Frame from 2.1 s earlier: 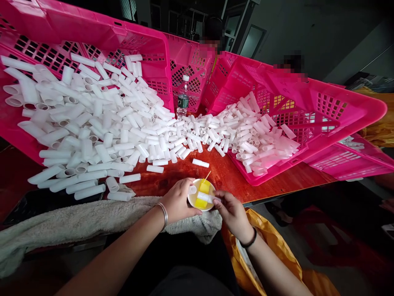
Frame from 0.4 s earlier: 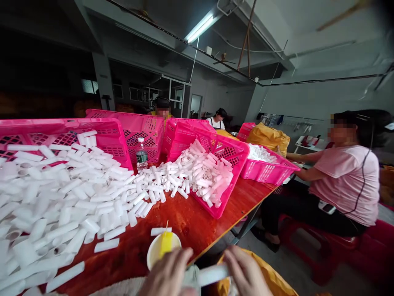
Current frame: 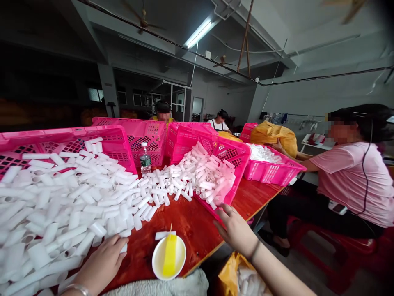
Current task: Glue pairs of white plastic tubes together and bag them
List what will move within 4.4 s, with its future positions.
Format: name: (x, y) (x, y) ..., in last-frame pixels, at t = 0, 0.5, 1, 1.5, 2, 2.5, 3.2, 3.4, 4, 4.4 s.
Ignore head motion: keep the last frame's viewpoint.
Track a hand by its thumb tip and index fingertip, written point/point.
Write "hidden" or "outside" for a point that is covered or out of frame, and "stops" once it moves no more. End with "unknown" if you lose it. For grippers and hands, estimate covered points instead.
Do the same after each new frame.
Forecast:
wide white plastic tube: (122, 247) (127, 249) (133, 267) (133, 265) (151, 257) (154, 256) stops
narrow white plastic tube: hidden hidden (197, 205) (201, 198) (193, 233) (177, 248) (174, 261) (176, 261) stops
left hand: (121, 250)/(129, 242) (130, 253)/(133, 244) (136, 270)/(142, 252) (133, 272)/(140, 259) outside/(160, 243) (170, 292)/(165, 245) stops
right hand: (218, 222)/(216, 211) (201, 194)/(199, 190) (194, 210)/(193, 204) (196, 203)/(198, 202) (198, 228)/(191, 226) (183, 250)/(176, 247) (183, 264)/(177, 261) (183, 264)/(178, 257) (182, 266)/(178, 257) (183, 267)/(179, 254)

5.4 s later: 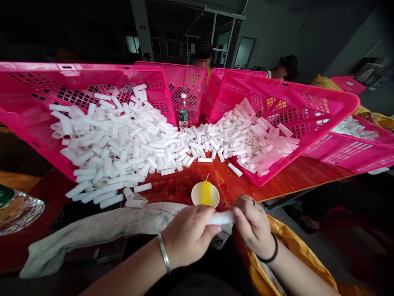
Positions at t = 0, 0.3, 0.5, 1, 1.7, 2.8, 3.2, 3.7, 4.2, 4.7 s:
wide white plastic tube: (214, 219) (236, 245) hidden hidden hidden hidden hidden hidden hidden hidden
narrow white plastic tube: (229, 217) (243, 243) hidden hidden hidden hidden hidden hidden hidden hidden
wide white plastic tube: (143, 187) (143, 187) (143, 187) (169, 186) (197, 191) (196, 191) (196, 192) (196, 190) (202, 196) (237, 264)
narrow white plastic tube: (235, 169) (235, 169) (235, 169) (231, 169) (212, 187) (210, 198) (211, 198) (209, 199) (216, 196) (252, 258)
left hand: (218, 227)/(215, 228) (244, 261)/(240, 253) (182, 203)/(185, 189) (169, 190)/(168, 187) (205, 215)/(198, 184) (205, 213)/(200, 184) (206, 213)/(200, 184) (205, 214)/(200, 185) (199, 199)/(203, 192) (247, 267)/(243, 272)
right hand: (233, 212)/(231, 221) (243, 230)/(246, 247) (272, 225)/(279, 234) (235, 174)/(236, 173) (217, 189)/(210, 185) (216, 202)/(212, 196) (216, 202)/(211, 195) (218, 205)/(212, 200) (223, 196)/(220, 194) (253, 247)/(252, 261)

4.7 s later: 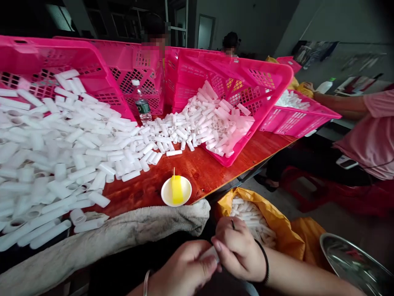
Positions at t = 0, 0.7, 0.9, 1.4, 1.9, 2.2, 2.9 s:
yellow sponge on a stick: (177, 189) (176, 192) (175, 201) (178, 193) (176, 193) (172, 193) (177, 191)
left hand: (217, 256)/(216, 259) (179, 208)/(165, 174) (180, 208)/(167, 178) stops
right hand: (218, 237)/(220, 249) (170, 176)/(171, 173) (165, 183)/(169, 183) (181, 177)/(181, 183) (178, 177)/(180, 181) (182, 170)/(183, 175) (189, 187)/(188, 190)

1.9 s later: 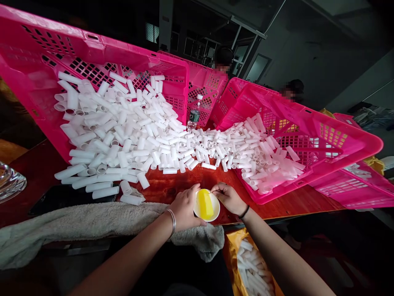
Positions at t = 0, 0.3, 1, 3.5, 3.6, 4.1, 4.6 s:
narrow white plastic tube: (209, 166) (209, 166) (209, 166) (240, 196) (241, 197) (244, 198) (233, 199)
right hand: (213, 190)/(212, 194) (221, 185)/(220, 190) (221, 205)/(218, 207) (255, 192)/(250, 195) (257, 194)/(251, 198) (266, 199)/(257, 201) (242, 203)/(238, 199)

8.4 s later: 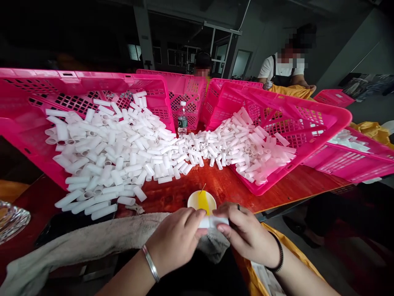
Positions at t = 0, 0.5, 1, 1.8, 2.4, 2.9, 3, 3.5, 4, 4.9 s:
wide white plastic tube: (126, 201) (126, 201) (163, 197) (186, 201) (192, 199) (192, 200) (192, 200) (189, 197) (187, 196) (201, 216)
narrow white plastic tube: hidden hidden hidden (205, 197) (209, 198) (206, 199) (209, 199) (215, 193) (216, 196) (216, 215)
left hand: (202, 225)/(207, 219) (178, 227)/(190, 210) (160, 200)/(164, 199) (195, 209)/(191, 194) (202, 226)/(197, 192) (202, 227)/(197, 193) (202, 227)/(197, 193) (201, 224)/(193, 187) (197, 218)/(191, 190) (198, 219)/(202, 211)

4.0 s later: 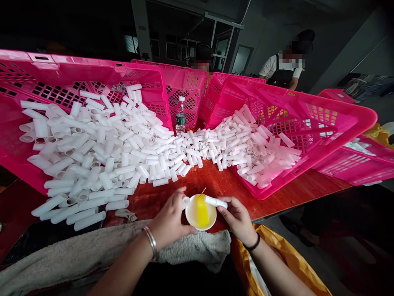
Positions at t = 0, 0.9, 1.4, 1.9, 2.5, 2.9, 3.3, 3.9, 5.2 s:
small white glue bowl: (201, 213) (201, 210) (201, 210) (201, 210) (201, 210) (201, 210) (202, 213) (195, 206) (195, 204)
yellow sponge on a stick: (202, 211) (202, 208) (202, 208) (202, 208) (202, 208) (202, 208) (201, 211) (195, 205) (196, 202)
wide white plastic tube: (185, 202) (203, 234) (230, 275) (226, 248) (203, 284) outside hidden hidden hidden
narrow white plastic tube: (216, 202) (219, 231) (235, 260) (230, 229) (216, 262) outside hidden hidden hidden
left hand: (196, 228)/(189, 195) (198, 233)/(202, 223) (231, 268)/(223, 282) (216, 254)/(219, 236) (190, 278)/(198, 262) outside (201, 238)/(192, 189) (196, 230)/(188, 183) (165, 204)/(171, 197)
right hand: (220, 207)/(219, 200) (220, 236)/(213, 225) (239, 241)/(236, 258) (228, 262)/(228, 261) (231, 274)/(229, 253) outside (287, 264)/(282, 246) (182, 139)/(184, 139) (229, 191)/(229, 188)

